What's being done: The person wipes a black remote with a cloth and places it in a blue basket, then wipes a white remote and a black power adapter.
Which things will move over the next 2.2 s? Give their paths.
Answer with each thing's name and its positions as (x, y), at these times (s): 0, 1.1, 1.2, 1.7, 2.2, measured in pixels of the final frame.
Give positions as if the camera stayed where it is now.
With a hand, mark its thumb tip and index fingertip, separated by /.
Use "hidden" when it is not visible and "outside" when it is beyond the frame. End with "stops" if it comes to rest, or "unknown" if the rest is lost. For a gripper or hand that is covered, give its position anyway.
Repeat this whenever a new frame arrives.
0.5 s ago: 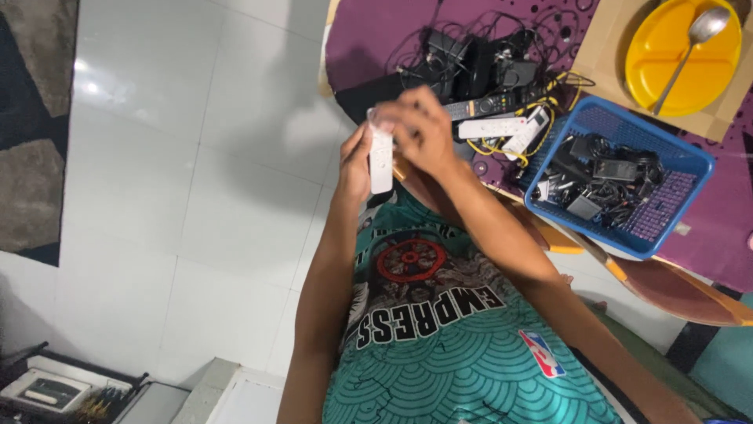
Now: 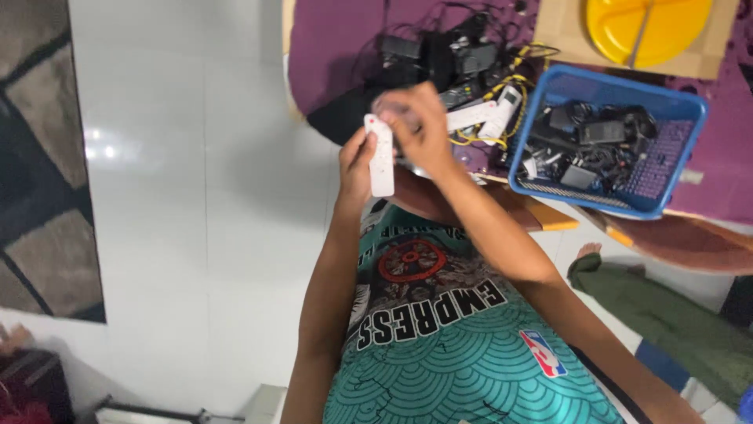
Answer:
white remote: (380, 155) (386, 128) (397, 125) (422, 105) (424, 109)
pinkish cloth: (397, 114) (477, 165) (476, 166) (471, 174) (443, 141)
left hand: (371, 137)/(380, 126) (403, 128)/(389, 94) (404, 136)/(398, 94) (420, 112)/(428, 93) (421, 98)/(430, 80)
right hand: (385, 116)/(389, 103) (482, 139)/(489, 133) (483, 142)/(491, 137) (474, 156)/(482, 150) (434, 141)/(433, 127)

